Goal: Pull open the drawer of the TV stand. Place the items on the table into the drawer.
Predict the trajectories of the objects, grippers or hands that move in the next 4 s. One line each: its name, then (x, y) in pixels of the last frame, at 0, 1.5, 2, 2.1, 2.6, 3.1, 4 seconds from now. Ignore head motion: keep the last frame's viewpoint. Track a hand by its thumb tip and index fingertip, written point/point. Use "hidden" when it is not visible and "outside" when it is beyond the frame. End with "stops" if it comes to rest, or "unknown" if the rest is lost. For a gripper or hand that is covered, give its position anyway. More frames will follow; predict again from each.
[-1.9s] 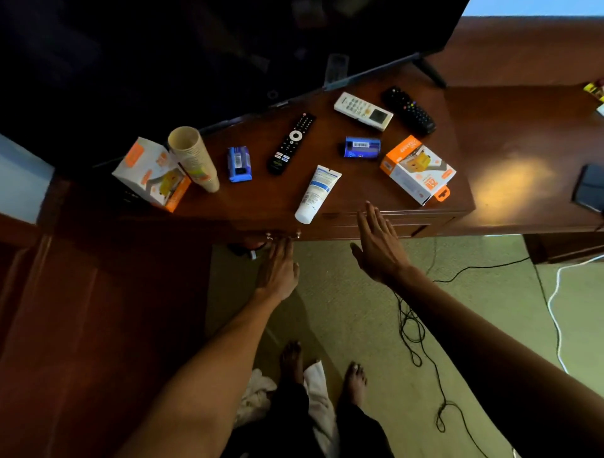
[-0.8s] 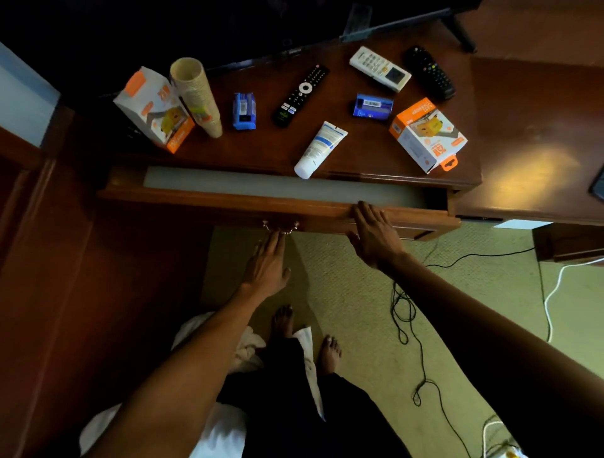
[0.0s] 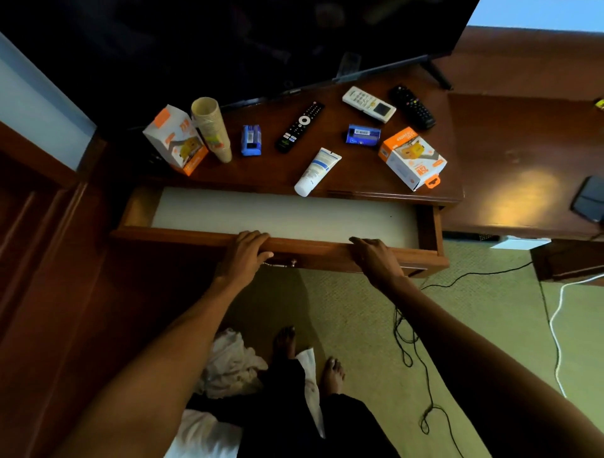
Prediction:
wooden drawer: (281, 229) (281, 243) stops
orange and white charger box: (412, 159) (409, 152) (411, 150) (417, 146) (431, 164) (402, 254) (380, 265)
small blue packet: (363, 135) (363, 135) (363, 135) (364, 134) (363, 133) (357, 220) (331, 246)
left hand: (272, 254)/(265, 234) (336, 151)/(335, 151) (353, 125)/(349, 116) (364, 126)/(359, 109) (372, 140)/(365, 122) (378, 233)/(363, 208) (344, 249)/(323, 235)
right hand: (358, 256)/(352, 245) (408, 157)/(431, 134) (402, 155)/(432, 131) (408, 149)/(439, 124) (437, 173)/(463, 140) (428, 272)/(415, 223) (386, 267)/(401, 237)

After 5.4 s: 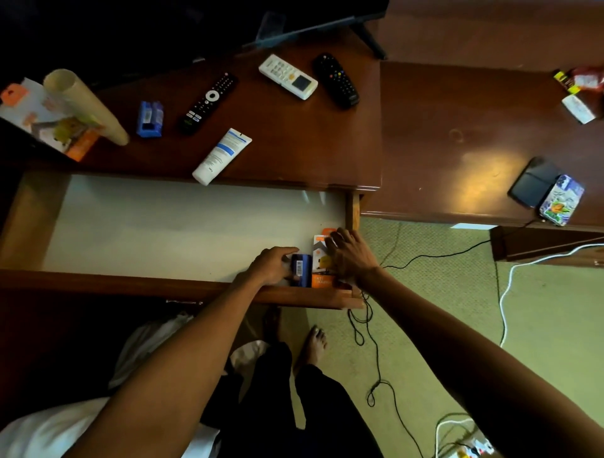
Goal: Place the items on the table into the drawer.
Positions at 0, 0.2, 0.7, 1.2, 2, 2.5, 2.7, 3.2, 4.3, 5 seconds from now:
white and blue tube: (222, 156) (222, 156) (218, 153) (240, 154) (281, 224) (277, 252) (277, 258) (284, 259) stops
black remote with white ring: (209, 102) (209, 102) (209, 102) (211, 98) (226, 193) (234, 238) (237, 248) (258, 250) (267, 256) (267, 256)
left hand: (297, 276)/(297, 249) (283, 238)/(279, 226) (169, 112)/(167, 113) (209, 94)/(200, 79) (233, 194)/(230, 136) (242, 236)/(233, 196) (244, 243)/(232, 206) (253, 255)/(256, 212) (267, 135)/(269, 128) (285, 93)/(301, 71)
right hand: (327, 268)/(326, 238) (313, 255)/(316, 229) (217, 174)/(208, 143) (233, 156)/(232, 133) (260, 222)/(273, 196) (259, 241)/(276, 221) (258, 245)/(274, 223) (281, 256)/(284, 224) (307, 132)/(307, 126) (331, 81)/(344, 73)

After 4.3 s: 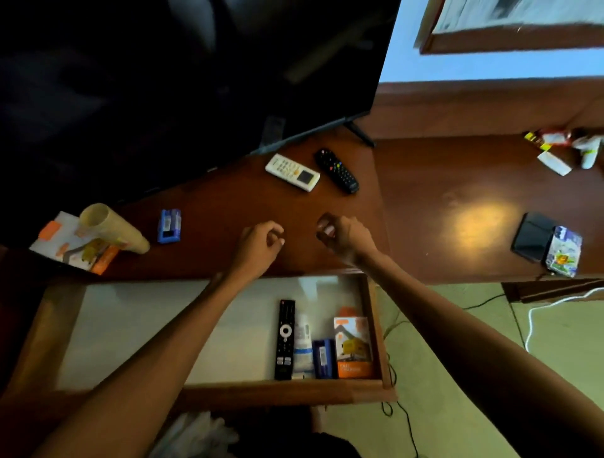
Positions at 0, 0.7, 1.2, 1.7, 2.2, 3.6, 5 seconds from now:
white remote with display: (293, 172) (294, 177) (273, 234) (226, 333) (220, 335) (241, 352) (235, 359)
rounded black remote with colored buttons: (337, 171) (334, 173) (331, 226) (277, 330) (257, 336) (265, 345) (253, 338)
small blue packet: (170, 226) (170, 226) (170, 226) (170, 226) (170, 226) (170, 226) (173, 238)
left hand: (282, 240)/(283, 233) (290, 190)/(303, 169) (286, 240)/(275, 219) (241, 332)/(228, 295) (231, 330)/(218, 304) (242, 351)/(237, 317) (106, 238)/(95, 198)
right hand: (319, 234)/(318, 227) (331, 175)/(341, 166) (326, 233)/(335, 218) (276, 345)/(276, 286) (250, 347)/(261, 300) (267, 352)/(271, 310) (172, 256)/(167, 216)

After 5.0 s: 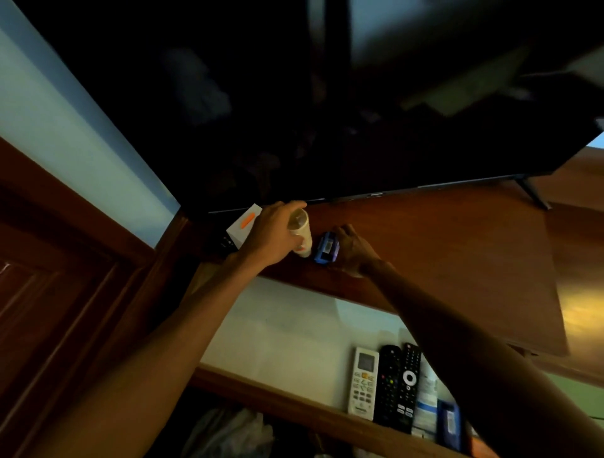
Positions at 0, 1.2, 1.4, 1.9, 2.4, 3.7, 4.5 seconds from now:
stack of paper cups: (300, 232) (307, 358) (310, 358) (321, 362) (324, 363) (322, 368) (322, 368)
small blue packet: (327, 248) (340, 358) (336, 361) (340, 373) (337, 393) stops
orange and white charger box: (245, 228) (245, 228) (245, 228) (245, 228) (245, 228) (292, 232) (289, 271)
slim black remote: (226, 244) (226, 244) (226, 244) (226, 244) (226, 244) (246, 226) (247, 253)
left hand: (300, 239)/(301, 200) (315, 347)/(309, 317) (319, 345)/(309, 322) (329, 346)/(319, 326) (330, 348)/(319, 326) (245, 241)/(231, 221) (241, 282)/(231, 252)
right hand: (330, 267)/(331, 228) (340, 379)/(341, 338) (340, 384)/(341, 341) (345, 392)/(343, 352) (346, 379)/(345, 356) (277, 243)/(297, 198) (283, 272)/(299, 238)

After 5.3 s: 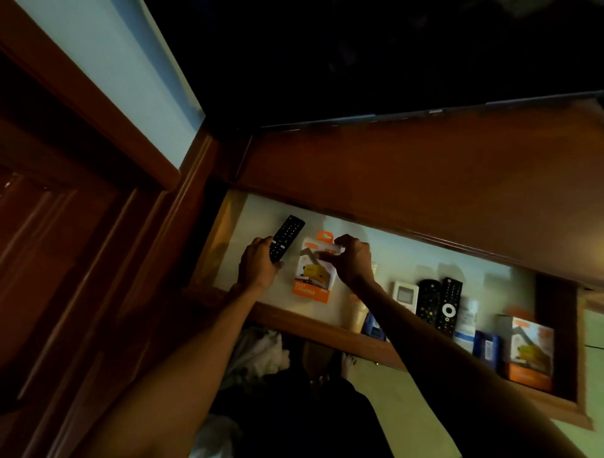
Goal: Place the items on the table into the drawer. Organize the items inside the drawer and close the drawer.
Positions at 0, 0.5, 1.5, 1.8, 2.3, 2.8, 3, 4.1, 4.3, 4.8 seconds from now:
wooden drawer: (377, 297) (377, 297) (377, 297) (377, 297) (377, 297) (379, 294) (379, 293) (377, 279) (378, 271) (381, 254)
orange and white charger box: (316, 268) (318, 273) (334, 295) (346, 293) (346, 293) (346, 293) (346, 293) (346, 293) (346, 293) hidden
slim black remote: (284, 240) (284, 248) (308, 280) (318, 281) stops
left hand: (282, 264)/(274, 241) (287, 258)/(272, 236) (306, 287)/(303, 267) (312, 268)/(306, 260) (414, 386)/(390, 342) (395, 376)/(385, 313) (394, 375)/(387, 308) (394, 343)/(382, 320) (395, 321)/(385, 285) (406, 281)/(396, 223)
right hand: (319, 255)/(335, 242) (313, 266)/(325, 237) (330, 297)/(334, 259) (356, 286)/(360, 264) (461, 410)/(463, 344) (469, 405)/(477, 334) (469, 404)/(476, 328) (473, 364)/(461, 335) (474, 341)/(469, 319) (470, 302)/(498, 243)

